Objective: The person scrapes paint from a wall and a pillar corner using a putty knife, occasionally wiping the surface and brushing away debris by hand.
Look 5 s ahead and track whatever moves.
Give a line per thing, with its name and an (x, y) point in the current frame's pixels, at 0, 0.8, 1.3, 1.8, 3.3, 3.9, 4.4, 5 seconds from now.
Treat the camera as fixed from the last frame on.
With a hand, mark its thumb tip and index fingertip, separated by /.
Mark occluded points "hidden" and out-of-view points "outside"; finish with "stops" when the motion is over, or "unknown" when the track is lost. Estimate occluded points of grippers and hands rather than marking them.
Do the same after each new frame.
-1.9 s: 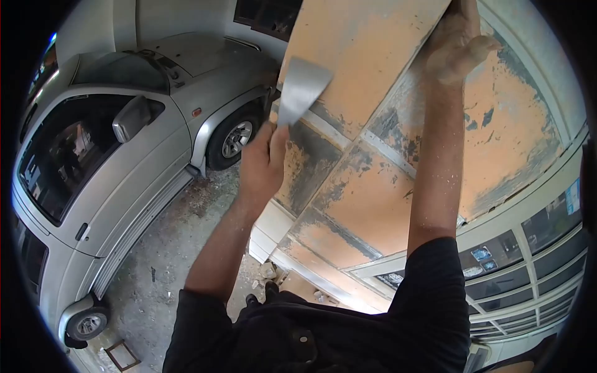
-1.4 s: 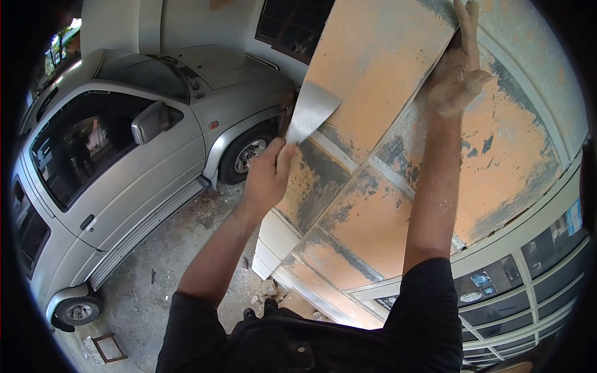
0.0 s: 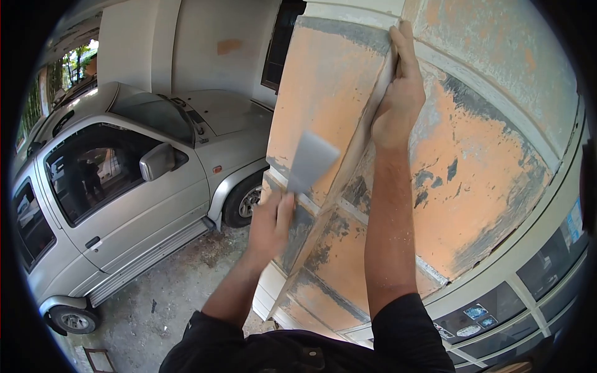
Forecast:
metal putty knife with wooden handle: (304, 177) (226, 257) (209, 293) (222, 289) (301, 115) (292, 114) (323, 84) (356, 217)
left hand: (289, 195)/(288, 206) (218, 279)/(237, 288) (197, 312)/(216, 313) (225, 314)/(228, 299) (315, 216)/(269, 166) (313, 216)/(268, 166) (317, 216)/(272, 166) (319, 215)/(275, 166)
right hand: (406, 84)/(396, 28) (305, 138)/(306, 93) (280, 117)/(277, 74) (242, 316)/(242, 291) (308, 116)/(320, 102) (297, 129)/(309, 109) (348, 112)/(349, 80) (346, 250)/(355, 225)

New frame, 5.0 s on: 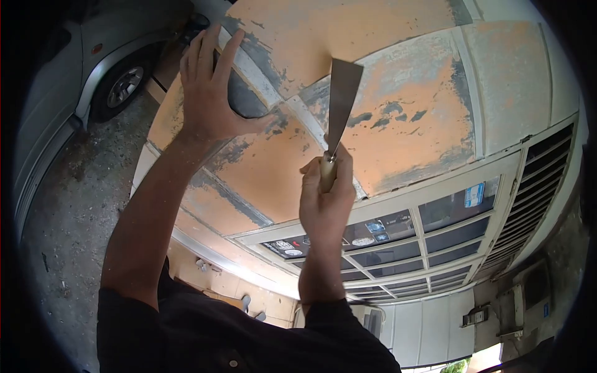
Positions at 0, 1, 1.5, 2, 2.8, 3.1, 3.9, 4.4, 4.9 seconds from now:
metal putty knife with wooden handle: (338, 126) (353, 51) (287, 87) (347, 111) (332, 67) (368, 43) (260, 89) (259, 84) (276, 71)
left hand: (268, 109)/(248, 32) (268, 93)/(239, 33) (268, 96)/(239, 32) (325, 32)/outside outside outside outside outside outside
right hand: (317, 160)/(334, 133) (327, 66)/(294, 76) (279, 99)/(254, 109) (318, 154)/(355, 120) (292, 78)/(292, 95) (321, 58)/(320, 79) (231, 102)/(242, 117) (230, 101)/(237, 121) (245, 84)/(253, 107)

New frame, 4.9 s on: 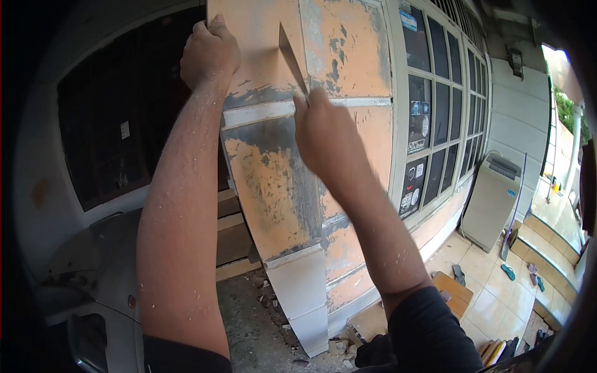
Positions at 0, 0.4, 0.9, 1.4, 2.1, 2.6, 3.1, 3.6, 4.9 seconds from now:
metal putty knife with wooden handle: (297, 73) (304, 43) (312, 13) (310, 10) (321, 87) (316, 116) (318, 111) (337, 74) (290, 90)
left hand: (218, 19)/(204, 30) (219, 18)/(206, 31) (221, 22)/(206, 31) (219, 18)/(206, 29) (213, 21)/(201, 29) (212, 22)/(204, 35) (216, 22)/(206, 29) (215, 18)/(204, 29) (210, 21)/(177, 24)
right hand: (295, 95)/(309, 106) (281, 11)/(299, 25) (307, 37)/(318, 50) (308, 36)/(315, 52) (320, 110)/(332, 120) (312, 135)/(322, 144) (310, 129)/(319, 141) (327, 95)/(335, 109) (283, 107)/(295, 120)

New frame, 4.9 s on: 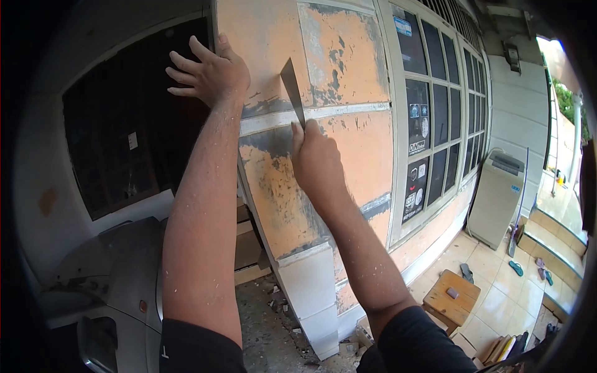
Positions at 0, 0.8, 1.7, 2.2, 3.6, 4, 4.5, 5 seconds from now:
metal putty knife with wooden handle: (296, 101) (289, 91) (255, 29) (244, 36) (239, 82) (257, 144) (247, 114) (239, 91)
left hand: (220, 39)/(189, 41) (214, 40)/(205, 47) (235, 116)/(227, 100) (219, 143)/(221, 127) (228, 154)/(235, 137) (227, 148)/(236, 139) (233, 141)/(235, 136) (229, 140)/(233, 138)
right hand: (290, 116)/(301, 127) (287, 107)/(297, 120) (255, 60)/(265, 69) (242, 59)/(255, 72) (242, 110)/(257, 128) (258, 174)/(270, 182) (250, 138)/(263, 152) (237, 109)/(251, 120)

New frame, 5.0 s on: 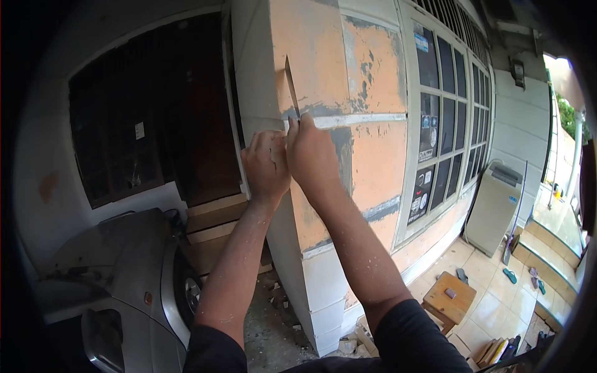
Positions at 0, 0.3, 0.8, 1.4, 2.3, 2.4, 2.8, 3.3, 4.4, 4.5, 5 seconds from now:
metal putty knife with wooden handle: (293, 93) (292, 21) (286, 6) (295, 13) (309, 59) (306, 29) (308, 82) (327, 102) (336, 99) (336, 101) (337, 115)
left hand: (279, 137)/(280, 136) (278, 146)/(283, 135) (295, 157)/(284, 134) (298, 153)/(282, 134) (289, 139)/(283, 137) (288, 139)/(283, 138) (284, 114)/(275, 99) (339, 138)/(318, 75) (324, 142)/(275, 68) (322, 145)/(276, 71) (325, 138)/(280, 69)
right hand: (292, 110)/(300, 121) (290, 38)/(298, 62) (284, 29)/(295, 50) (294, 27)/(302, 46) (307, 81)/(318, 97) (303, 50)/(314, 69) (306, 99)/(314, 114) (324, 111)/(332, 127) (334, 113)/(340, 122) (329, 87)/(334, 93) (333, 134)/(337, 144)

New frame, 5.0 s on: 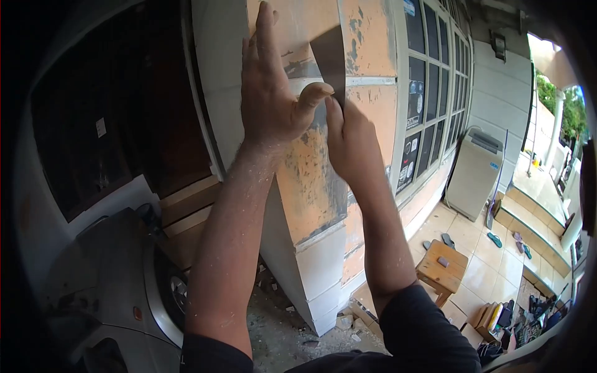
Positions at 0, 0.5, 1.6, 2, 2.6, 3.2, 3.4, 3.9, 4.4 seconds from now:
metal putty knife with wooden handle: (334, 75) (344, 81) (349, 44) (338, 7) outside outside outside (378, 181) (394, 160)
left hand: (337, 103)/(260, 7) (337, 95)/(294, 14) (313, 17)/outside (294, 15)/outside (299, 8)/outside (296, 3)/outside (295, 4)/outside (297, 7)/outside (277, 5)/outside
right hand: (330, 99)/(333, 112) (344, 101)/(345, 116) (356, 67)/(349, 80) (340, 30)/(339, 50) (342, 10)/(342, 29) outside/(342, 16) outside/(337, 0) (378, 192)/(370, 203) (401, 196)/(399, 170)

